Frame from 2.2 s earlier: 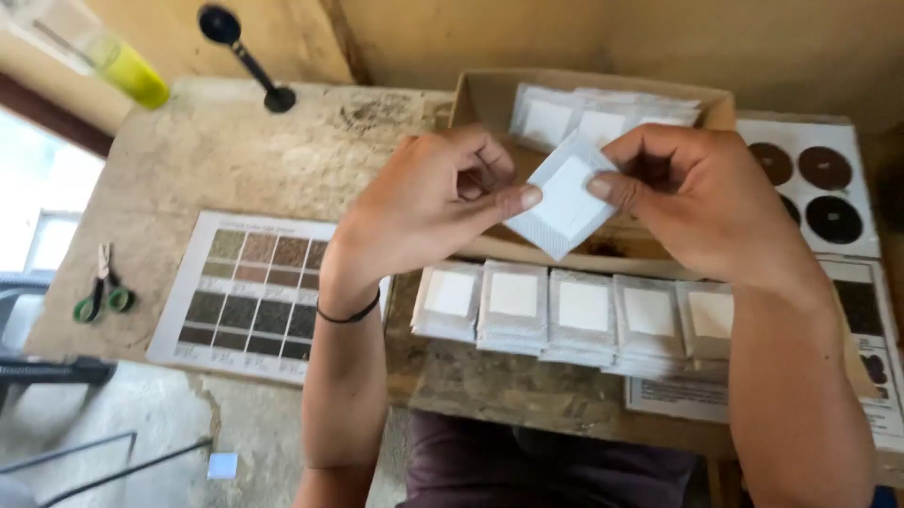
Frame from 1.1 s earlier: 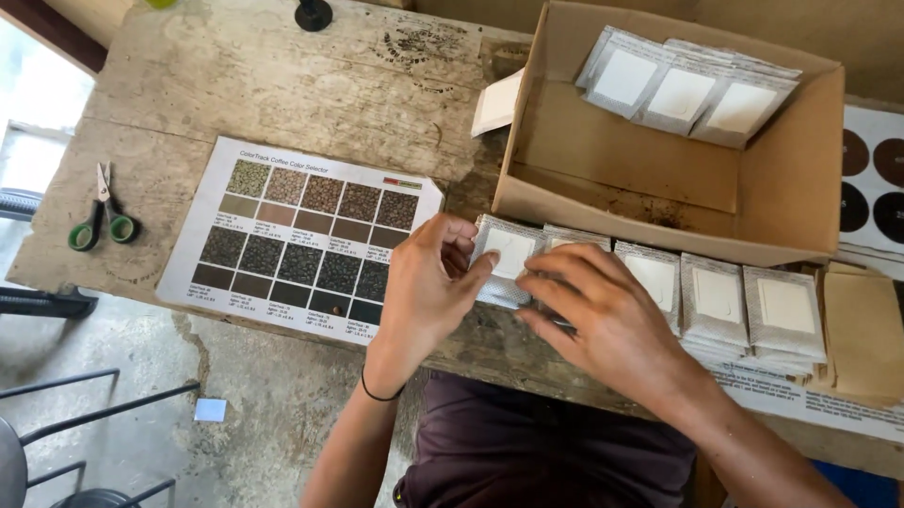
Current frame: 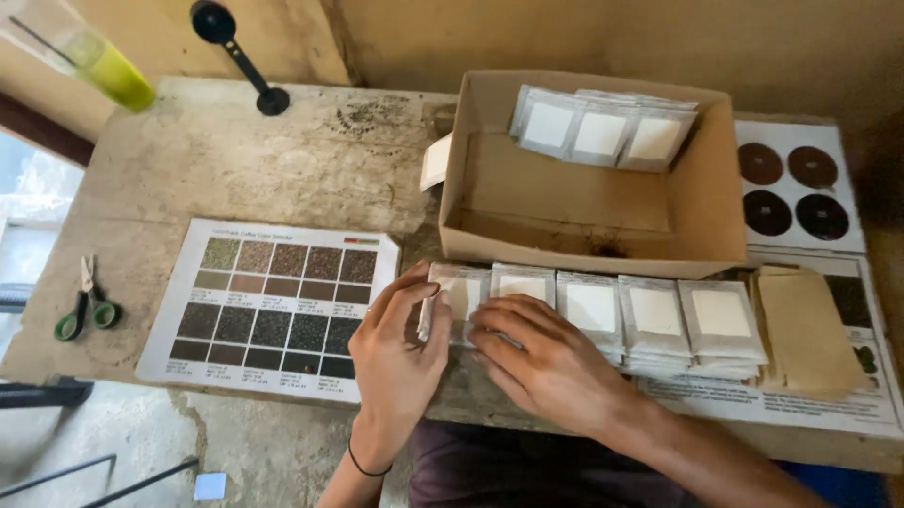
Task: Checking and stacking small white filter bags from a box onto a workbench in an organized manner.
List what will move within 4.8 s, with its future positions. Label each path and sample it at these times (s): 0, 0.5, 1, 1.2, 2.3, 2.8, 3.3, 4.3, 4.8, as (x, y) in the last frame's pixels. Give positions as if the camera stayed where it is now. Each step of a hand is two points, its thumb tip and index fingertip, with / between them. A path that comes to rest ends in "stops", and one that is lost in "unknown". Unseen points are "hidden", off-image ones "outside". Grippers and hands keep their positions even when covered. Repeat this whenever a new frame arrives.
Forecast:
white filter bag: (458, 295) (483, 291) (511, 286) stops
white filter bag: (599, 133) (599, 133) (599, 136) (600, 144) (656, 162) (668, 163) (654, 167) (635, 181) (632, 190)
left hand: (438, 295)/(435, 291) (604, 204)/(585, 187) (618, 237)/(591, 230) (620, 240)/(594, 233) (668, 143)/(657, 151) (649, 171)/(648, 167) (658, 162)/(654, 160) (660, 132)/(656, 141) (652, 129)/(655, 140)
right hand: (476, 351)/(473, 342) (666, 140)/(659, 134) (630, 137)/(651, 116) (629, 145)/(636, 131) (690, 173)/(685, 153) (725, 142)/(704, 111) (702, 145)/(690, 118) (683, 152)/(676, 143) (663, 147)/(656, 158)

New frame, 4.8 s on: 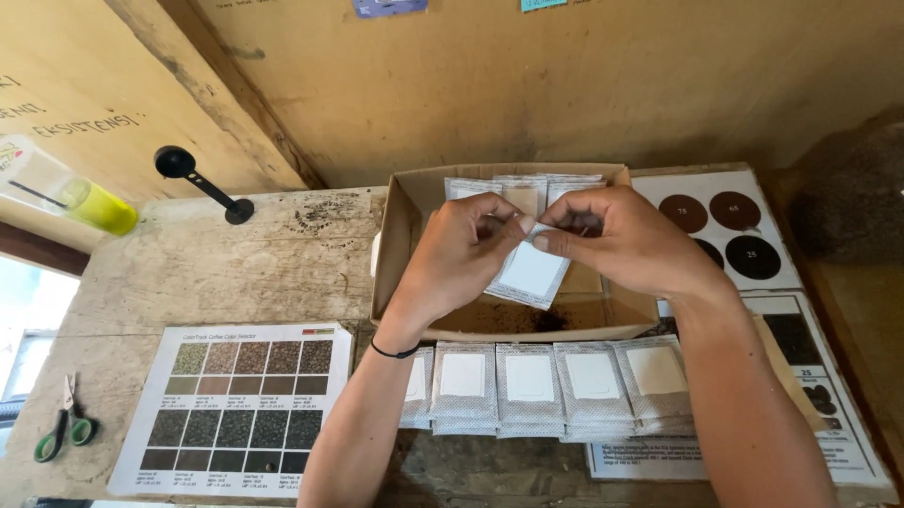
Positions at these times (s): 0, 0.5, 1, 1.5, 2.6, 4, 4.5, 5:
white filter bag: (531, 268) (532, 258) (522, 257) (523, 253) (534, 238) (539, 221) stops
left hand: (521, 222)/(531, 229) (515, 219)/(522, 229) (503, 237)/(497, 259) (512, 225)/(511, 245) (527, 243)/(520, 247) (507, 217)/(513, 215) (511, 217)/(531, 219) (553, 273)/(519, 182)
right hand: (531, 238)/(532, 245) (539, 228)/(547, 244) (547, 233)/(556, 250) (551, 230)/(558, 250) (542, 233)/(550, 222) (562, 224)/(558, 214) (546, 227)/(554, 220) (544, 235)/(550, 228)

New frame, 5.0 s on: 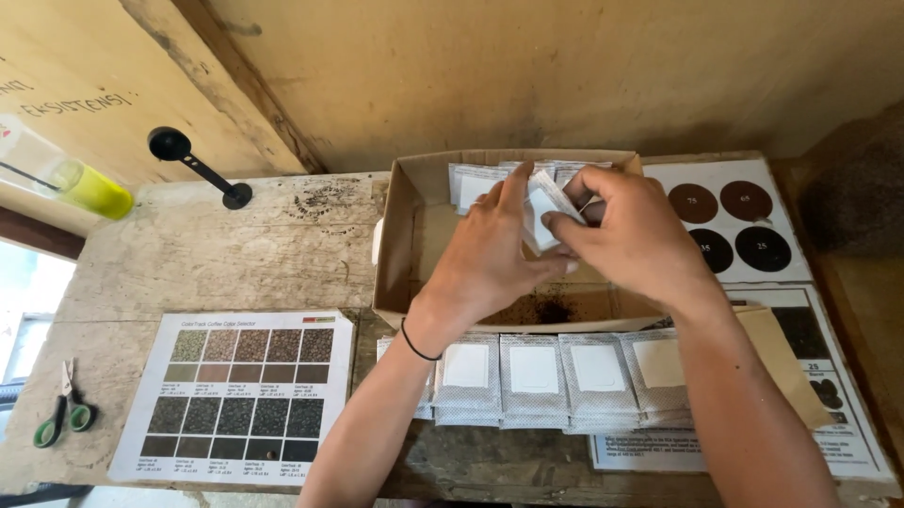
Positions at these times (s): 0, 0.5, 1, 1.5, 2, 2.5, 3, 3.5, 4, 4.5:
white filter bag: (548, 212) (537, 212) (541, 219) (541, 224) (546, 216) (550, 231) (546, 220) (551, 237) (552, 250) (553, 267)
left hand: (562, 265)/(528, 169) (541, 243)/(525, 198) (529, 253)/(530, 187) (528, 259)/(539, 190) (534, 261)/(533, 171) (549, 230)/(552, 218) (554, 225)/(553, 212) (547, 226)/(546, 214) (547, 218)/(548, 224) (553, 228)/(551, 237)
right hand: (554, 225)/(559, 217) (536, 227)/(551, 226) (563, 208)/(558, 220) (560, 212)/(556, 229) (565, 204)/(563, 223) (559, 211)/(555, 226) (568, 204)/(564, 217) (566, 218)/(560, 217) stops

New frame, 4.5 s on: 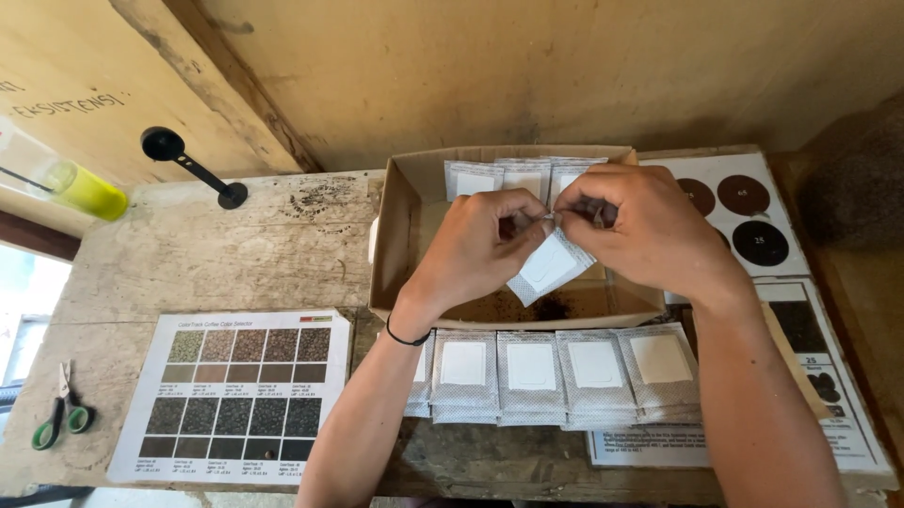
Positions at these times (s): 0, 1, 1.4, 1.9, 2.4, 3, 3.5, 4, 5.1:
white filter bag: (549, 264) (549, 254) (547, 242) (546, 235) (549, 217) (547, 203) (551, 196) (548, 193) (310, 179)
left hand: (549, 225)/(547, 233) (544, 215)/(544, 227) (543, 217)/(542, 225) (541, 214)/(541, 226) (567, 236)/(547, 193) (569, 235)/(542, 186) (572, 228)/(547, 165) (565, 218)/(535, 160) (297, 186)/(290, 194)
right hand: (561, 221)/(556, 225) (562, 207)/(550, 217) (564, 218)/(561, 226) (567, 206)/(563, 214) (566, 200)/(564, 213) (578, 171)/(568, 193) (587, 181)/(573, 161) (570, 199)/(561, 183) (514, 225)/(513, 209)

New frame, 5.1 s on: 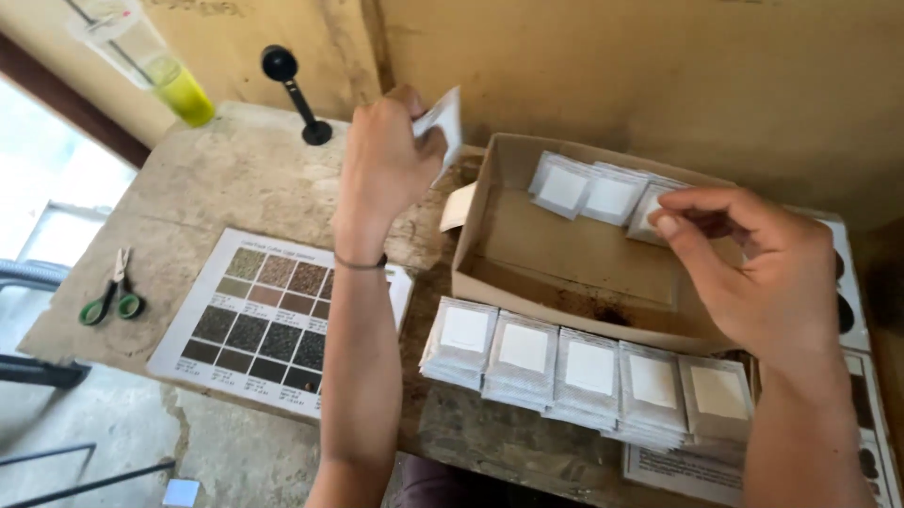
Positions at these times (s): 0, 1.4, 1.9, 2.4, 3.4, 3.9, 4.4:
white filter bag: (442, 130) (455, 207) stops
white filter bag: (654, 213) (654, 213) (663, 212) (657, 214) (687, 202) (663, 225) (665, 235)
left hand: (425, 134)/(418, 139) (588, 214)/(584, 229) (609, 304)/(600, 279) (606, 311)/(591, 289) (660, 207)/(628, 209) (661, 195)/(665, 189) (663, 198)/(652, 209)
right hand: (659, 220)/(663, 204) (711, 194)/(697, 197) (670, 214)/(677, 184) (668, 219)/(676, 206) (720, 220)/(735, 189) (688, 228)/(674, 216) (688, 199)/(678, 219)

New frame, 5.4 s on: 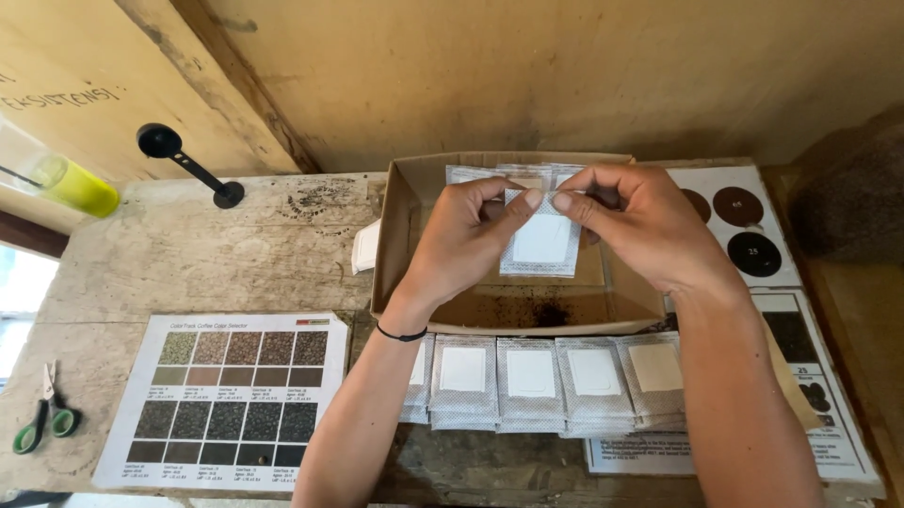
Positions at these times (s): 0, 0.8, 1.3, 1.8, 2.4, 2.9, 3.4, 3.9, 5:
white filter bag: (541, 236) (544, 240) (545, 235) (547, 232) (556, 214) (550, 213) (545, 233) (539, 232) (538, 241)
left hand: (539, 197)/(543, 221) (541, 198)/(531, 234) (536, 193)/(543, 219) (538, 197)/(543, 204) (547, 229)/(534, 230) (542, 211)/(539, 206) (533, 193)/(534, 218) (513, 199)/(520, 208) (519, 209)/(522, 213)
right hand: (555, 198)/(551, 202) (551, 206)/(555, 218) (567, 205)/(564, 190) (555, 222)/(551, 192) (557, 227)/(555, 184) (555, 222)/(557, 194) (554, 210)/(550, 204) (572, 206)/(566, 213) (567, 208)/(564, 221)

